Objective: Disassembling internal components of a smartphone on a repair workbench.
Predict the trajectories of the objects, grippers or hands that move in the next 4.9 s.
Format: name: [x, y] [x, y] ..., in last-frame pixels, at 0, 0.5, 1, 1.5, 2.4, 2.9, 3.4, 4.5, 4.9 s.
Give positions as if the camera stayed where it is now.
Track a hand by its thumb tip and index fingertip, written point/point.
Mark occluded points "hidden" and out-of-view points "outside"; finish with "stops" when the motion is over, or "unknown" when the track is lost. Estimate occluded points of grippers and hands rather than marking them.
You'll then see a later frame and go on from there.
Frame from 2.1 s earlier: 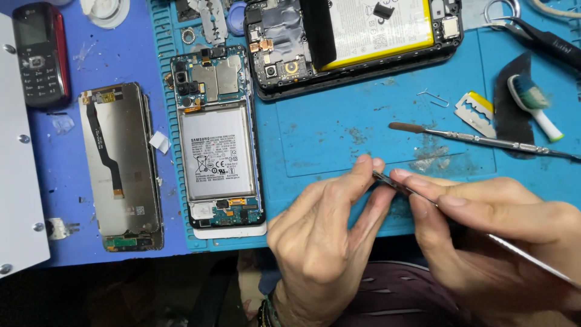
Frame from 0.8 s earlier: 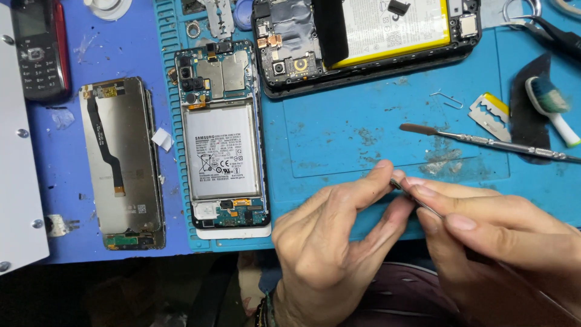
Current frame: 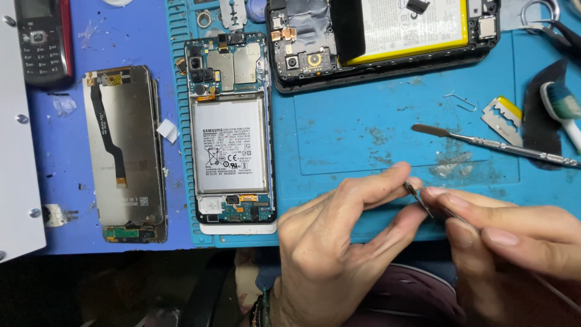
thin metal scalpel: [508, 259] [508, 254] [497, 259] [501, 256] [503, 250] [503, 253] [505, 254] [505, 263] [516, 247]
left hand: [413, 208]/[398, 171] [409, 207]/[400, 169] [404, 205]/[399, 175] [401, 204]/[401, 175] [401, 199]/[403, 180] [400, 204]/[407, 179] [403, 204]/[407, 178] [403, 200]/[403, 180] [402, 206]/[412, 172]
right hand: [459, 232]/[498, 229] [459, 226]/[503, 220] [451, 229]/[489, 232] [443, 220]/[471, 224] [442, 218]/[492, 218] [443, 223]/[485, 225] [447, 219]/[496, 226] [443, 216]/[471, 233] [442, 212]/[488, 219]

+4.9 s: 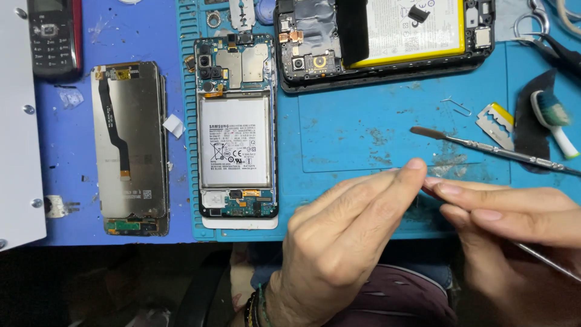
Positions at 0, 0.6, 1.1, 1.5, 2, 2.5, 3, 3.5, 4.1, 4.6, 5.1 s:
small phone charging circuit board: [424, 189] [431, 183] [417, 186] [418, 184] [419, 184] [416, 184] [427, 208] [427, 201] [430, 222] [429, 224] [424, 224]
thin metal scalpel: [516, 243] [524, 231] [521, 245] [526, 241] [521, 244] [517, 259] [519, 254] [511, 266] [522, 266] [525, 256] [527, 250]
left hand: [407, 202]/[418, 168] [385, 216]/[426, 174] [387, 206]/[394, 199] [396, 205]/[395, 204] [403, 206]/[399, 210] [404, 211]/[409, 209] [408, 222]/[403, 236] [403, 224]/[413, 211] [392, 222]/[408, 219] [393, 225]/[409, 223] [401, 224]/[408, 218]
right hand: [443, 209]/[488, 216] [458, 194]/[500, 202] [452, 219]/[499, 208] [467, 220]/[513, 212] [460, 212]/[505, 209] [457, 242]/[467, 220] [512, 247]/[466, 218] [502, 259]/[458, 227] [514, 249]/[468, 232] [512, 240]/[466, 227] [515, 240]/[464, 227]

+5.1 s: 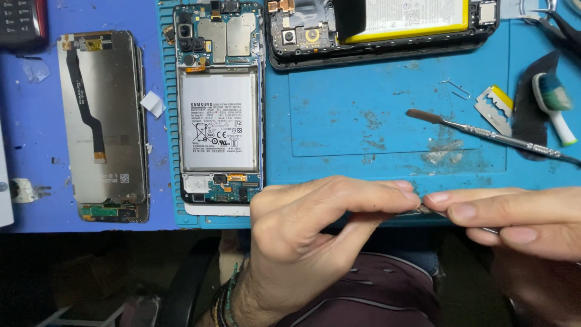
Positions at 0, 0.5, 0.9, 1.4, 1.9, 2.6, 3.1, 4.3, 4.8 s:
thin metal scalpel: [517, 238] [518, 235] [518, 245] [529, 230] [522, 236] [512, 242] [513, 242] [510, 242] [520, 237]
left hand: [395, 210]/[403, 203] [392, 211]/[401, 204] [397, 214]/[401, 203] [391, 212]/[400, 201] [390, 211]/[397, 201] [388, 213]/[397, 204] [385, 215]/[394, 205] [384, 215]/[394, 206] [396, 223]/[396, 211]
right hand: [506, 229]/[456, 215] [503, 225]/[464, 216] [494, 246]/[516, 229] [510, 232]/[542, 217] [496, 236]/[531, 223] [504, 230]/[460, 214] [500, 234]/[469, 221] [464, 255]/[490, 224] [484, 240]/[518, 225]

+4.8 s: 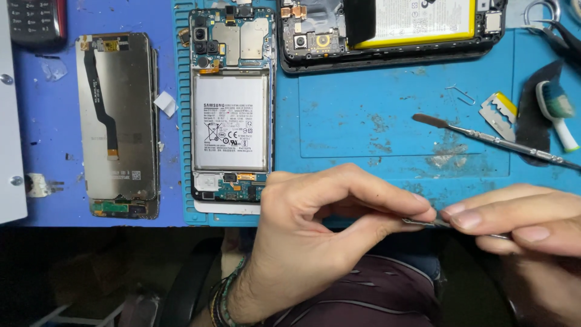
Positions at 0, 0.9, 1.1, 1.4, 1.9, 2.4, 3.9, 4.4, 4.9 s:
small phone charging circuit board: [427, 223] [424, 207] [423, 205] [426, 205] [424, 207] [425, 209] [425, 218] [419, 259] [420, 269]
thin metal scalpel: [528, 241] [536, 240] [538, 234] [533, 237] [532, 237] [534, 237] [544, 224] [537, 220] [545, 233]
left hand: [409, 223]/[410, 210] [404, 214]/[406, 193] [407, 214]/[404, 193] [406, 217]/[408, 196] [404, 214]/[410, 201] [404, 218]/[409, 201] [407, 223]/[421, 201] [399, 260]/[417, 142] [403, 271]/[421, 152]
right hand: [492, 243]/[527, 228] [506, 237]/[549, 218] [503, 233]/[548, 218] [491, 234]/[537, 217] [478, 230]/[520, 219] [493, 234]/[531, 217] [485, 219]/[520, 202] [469, 234]/[501, 215] [491, 242]/[522, 228]

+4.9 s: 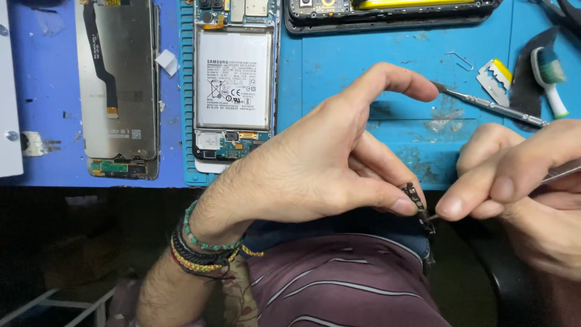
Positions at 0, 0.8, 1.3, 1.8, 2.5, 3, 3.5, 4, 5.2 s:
small phone charging circuit board: [418, 208] [407, 144] [420, 147] [419, 164] [400, 142] [402, 138] [409, 154] [419, 160] [407, 132]
thin metal scalpel: [537, 180] [513, 187] [522, 182] [524, 188] [543, 171] [534, 195] [523, 174] [524, 171] [505, 159]
left hand: [401, 212]/[423, 95] [397, 153]/[385, 135] [403, 158]/[388, 137] [400, 166]/[382, 143] [388, 152]/[378, 133] [384, 149]/[378, 140] [402, 157]/[395, 148] [419, 172]/[421, 120] [410, 151]/[386, 123]
right hand: [485, 194]/[515, 177] [467, 191]/[506, 165] [471, 190]/[509, 160] [481, 194]/[516, 166] [492, 159]/[518, 143] [475, 176]/[503, 168] [478, 178]/[507, 156] [501, 175]/[512, 151] [448, 144]/[490, 129]

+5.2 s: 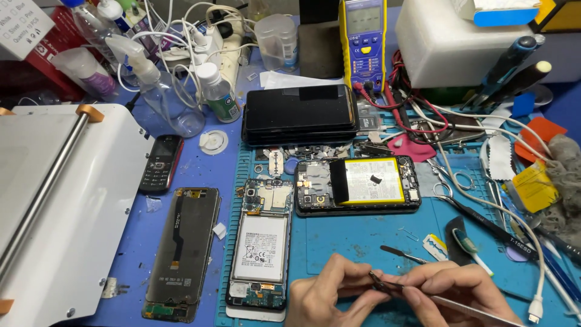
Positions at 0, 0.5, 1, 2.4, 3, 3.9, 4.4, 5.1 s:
small phone charging circuit board: [380, 282] [386, 295] [390, 294] [388, 298] [391, 294] [396, 306] [393, 301] [391, 300]
thin metal scalpel: [451, 304] [468, 318] outside outside outside outside outside outside
left hand: [383, 296]/[363, 276] [391, 306]/[367, 282] [388, 307]/[373, 270] [385, 298]/[374, 271] [395, 307]/[381, 270] [393, 306]/[374, 283] [394, 308]/[377, 283] [394, 308]/[374, 286]
right hand: [413, 292]/[433, 281] [418, 304]/[439, 305] [449, 322]/[463, 305] outside [426, 319]/[449, 315] outside outside outside

